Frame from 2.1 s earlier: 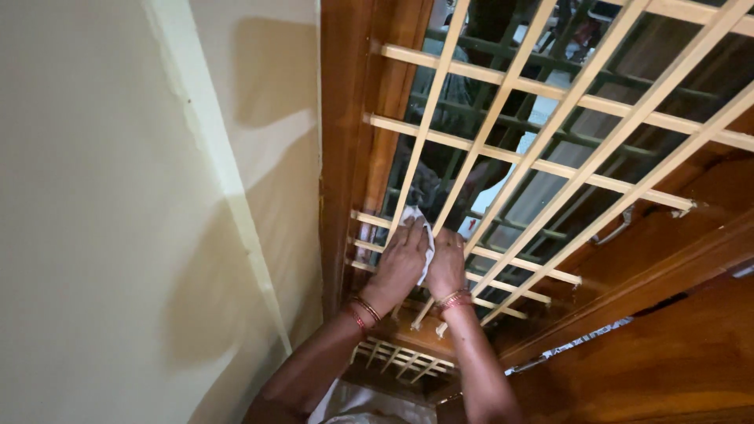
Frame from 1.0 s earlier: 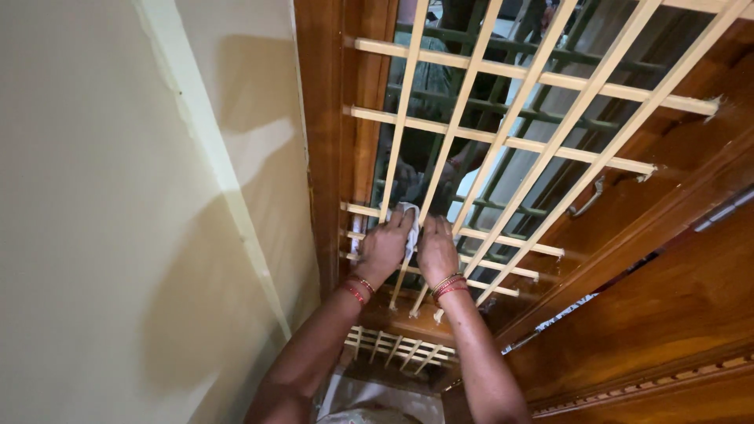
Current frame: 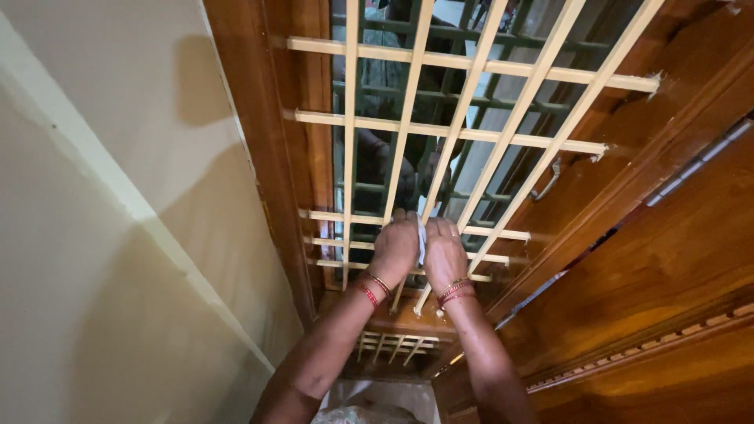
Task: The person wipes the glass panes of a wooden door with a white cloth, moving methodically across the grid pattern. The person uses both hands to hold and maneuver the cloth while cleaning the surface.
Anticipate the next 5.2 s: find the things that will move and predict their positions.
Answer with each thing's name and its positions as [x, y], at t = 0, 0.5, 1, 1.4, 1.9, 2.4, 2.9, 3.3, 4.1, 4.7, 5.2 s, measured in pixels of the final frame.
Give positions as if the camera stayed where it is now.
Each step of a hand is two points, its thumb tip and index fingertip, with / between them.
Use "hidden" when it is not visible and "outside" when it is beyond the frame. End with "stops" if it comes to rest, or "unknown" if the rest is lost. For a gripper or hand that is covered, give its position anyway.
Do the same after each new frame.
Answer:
white cloth: [421, 237] [415, 231] [424, 280] [428, 230] [428, 230] [420, 219] [427, 221] [467, 233] [451, 239] [462, 238] [477, 247]
left hand: [411, 230]/[412, 224] [403, 240]/[408, 214] [425, 280]/[431, 242] [408, 252]/[407, 209] [407, 249]/[414, 212] [407, 251]/[414, 211] stops
right hand: [432, 236]/[429, 222] [431, 240]/[428, 226] [432, 267]/[433, 249] [434, 231]/[443, 212] [443, 225]/[437, 202] [430, 228]/[429, 219] [442, 240]/[431, 218] [467, 244]/[480, 225] [465, 233]/[472, 221] [473, 233]/[467, 227] [478, 248]/[489, 228]

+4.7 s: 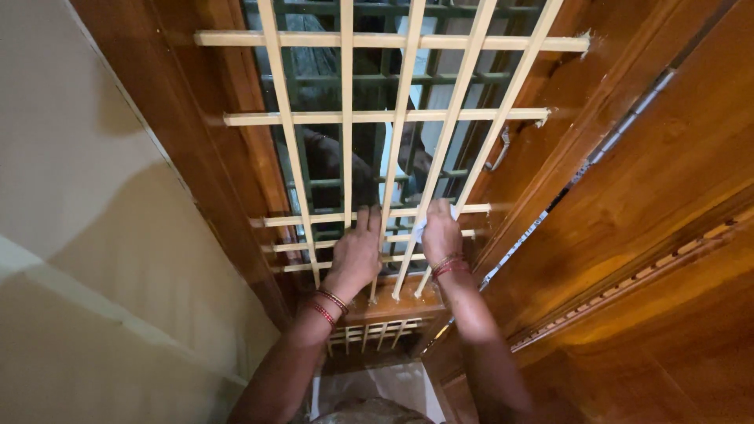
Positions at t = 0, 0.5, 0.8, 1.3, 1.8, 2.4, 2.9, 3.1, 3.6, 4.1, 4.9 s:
white cloth: [426, 225] [441, 232] [460, 206] [458, 212] [457, 208] [468, 223] [468, 159] [462, 170] [455, 175] [446, 203] [461, 204]
right hand: [436, 218]/[430, 212] [443, 234]/[450, 212] [470, 204]/[468, 192] [466, 211]/[460, 204] [458, 209]/[454, 207] [473, 221]/[475, 203] [478, 159]/[486, 150] [471, 175]/[481, 165] [471, 162]/[473, 157] [455, 196]/[462, 199] [476, 206]/[481, 190]

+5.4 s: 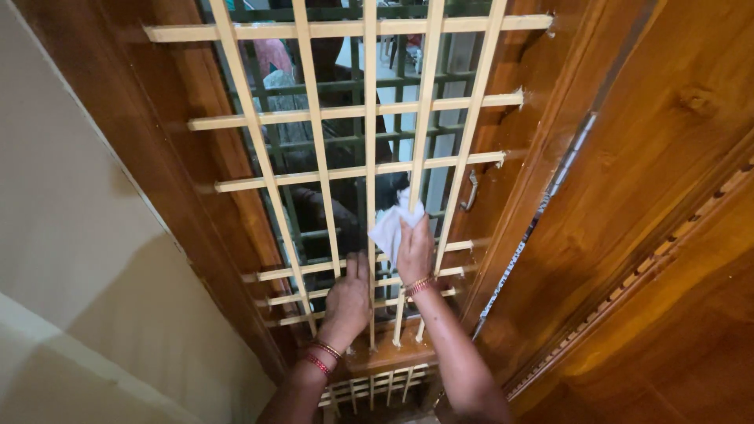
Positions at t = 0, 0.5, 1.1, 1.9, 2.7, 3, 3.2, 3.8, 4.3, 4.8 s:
white cloth: [394, 225] [406, 205] [397, 241] [353, 224] [352, 213] [353, 204] [372, 203] [374, 243] [363, 295] [365, 311]
left hand: [360, 300]/[360, 250] [359, 301]/[359, 252] [366, 304]/[362, 252] [363, 300]/[362, 264] [365, 298]/[359, 252] [391, 258]/[354, 221] [389, 233]/[355, 202] [380, 261]/[366, 232] [368, 304]/[359, 285] [356, 309]/[345, 299]
right hand: [406, 218]/[410, 206] [420, 180]/[407, 179] [407, 231]/[411, 218] [365, 209]/[364, 201] [366, 193]/[364, 187] [366, 198]/[362, 193] [365, 213]/[365, 205] [373, 262]/[369, 257] [371, 301]/[377, 290] [369, 301]/[365, 287]

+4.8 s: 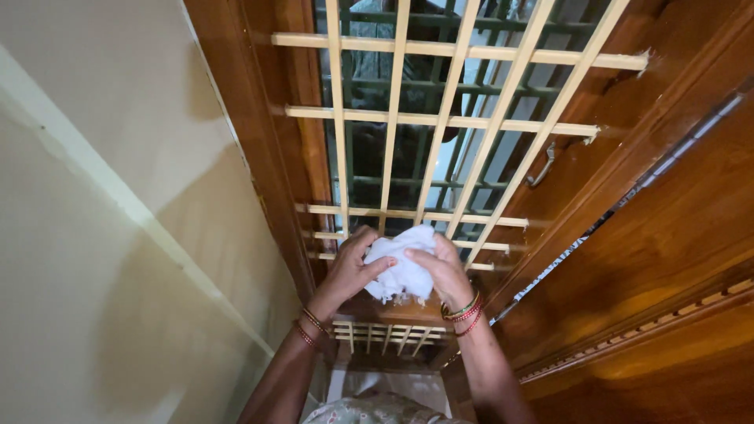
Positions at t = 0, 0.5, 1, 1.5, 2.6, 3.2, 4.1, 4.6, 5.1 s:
white cloth: [401, 263] [361, 234] [390, 162] [401, 158] [394, 187] [391, 197] [361, 194] [354, 152] [354, 185]
left hand: [392, 259]/[383, 246] [361, 229]/[355, 211] [376, 152]/[370, 124] [391, 138]/[393, 135] [385, 177]/[387, 169] [391, 194]/[381, 189] [352, 207]/[359, 203] [348, 133]/[353, 132] [348, 175]/[351, 175]
right hand: [406, 254]/[405, 240] [375, 268]/[377, 249] [415, 169]/[416, 167] [414, 175]/[418, 171] [417, 173]/[416, 168] [415, 167]/[415, 169] [418, 166]/[417, 168] [419, 170]/[418, 172] [402, 200]/[424, 176]

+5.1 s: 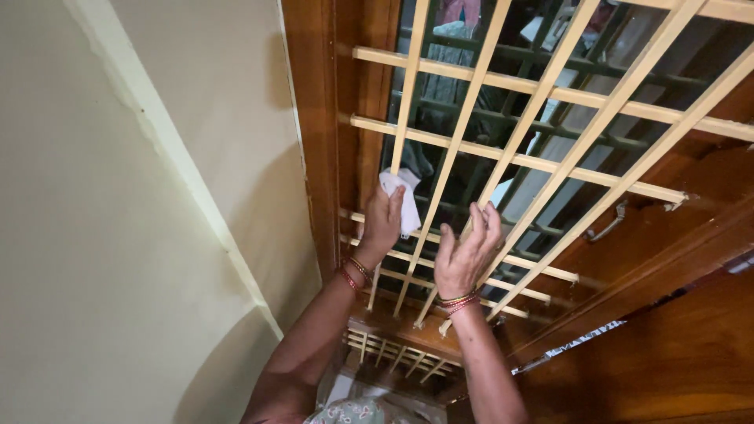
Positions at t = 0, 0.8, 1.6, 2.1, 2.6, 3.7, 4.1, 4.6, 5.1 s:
white cloth: [403, 198] [368, 223] [348, 223] [381, 244] [408, 221] [428, 235] [425, 235] [464, 261] [474, 191]
left hand: [400, 186]/[401, 187] [358, 246]/[374, 234] [361, 271]/[363, 262] [356, 258]/[352, 239] [398, 208]/[391, 209] [408, 209]/[403, 199] [407, 207]/[405, 198] [402, 204]/[400, 196] [400, 205]/[399, 196]
right hand: [448, 223]/[477, 205] [373, 258]/[375, 225] [356, 227]/[358, 213] [407, 253]/[393, 220] [385, 236]/[393, 223] [441, 250]/[443, 222] [425, 243]/[438, 225] [469, 260]/[472, 248] [459, 205]/[491, 180]

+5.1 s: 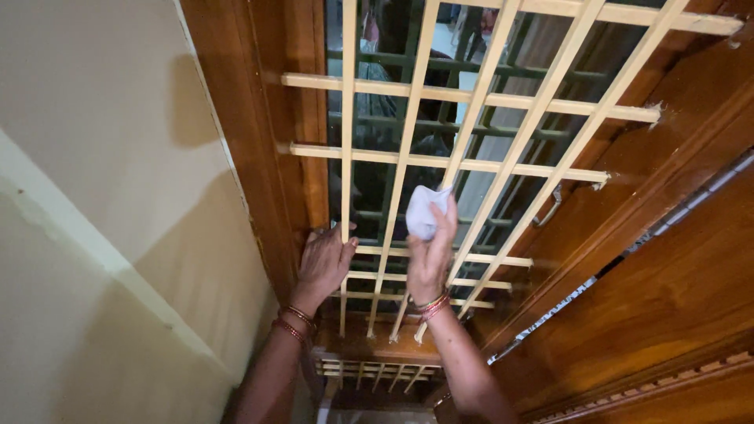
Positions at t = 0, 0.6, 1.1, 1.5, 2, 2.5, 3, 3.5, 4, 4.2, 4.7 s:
white cloth: [424, 211] [428, 203] [423, 221] [425, 219] [432, 201] [431, 195] [420, 237] [392, 194] [377, 192] [379, 194] [386, 265]
left hand: [354, 236]/[352, 226] [376, 263]/[358, 234] [398, 235]/[395, 221] [390, 231]/[396, 231] [392, 229]/[394, 236] [388, 228]/[393, 234] [391, 231]/[394, 236] [394, 235]/[395, 222] [391, 237]/[395, 225] [384, 233]/[383, 222] [373, 284]/[360, 254]
right hand: [412, 228]/[438, 198] [433, 204]/[434, 196] [425, 222]/[425, 213] [427, 222]/[429, 219] [433, 204]/[438, 195] [437, 196]/[440, 187] [420, 249]/[427, 240] [390, 207]/[396, 190] [381, 201]/[375, 181] [383, 208]/[376, 191] [385, 267]/[382, 252]

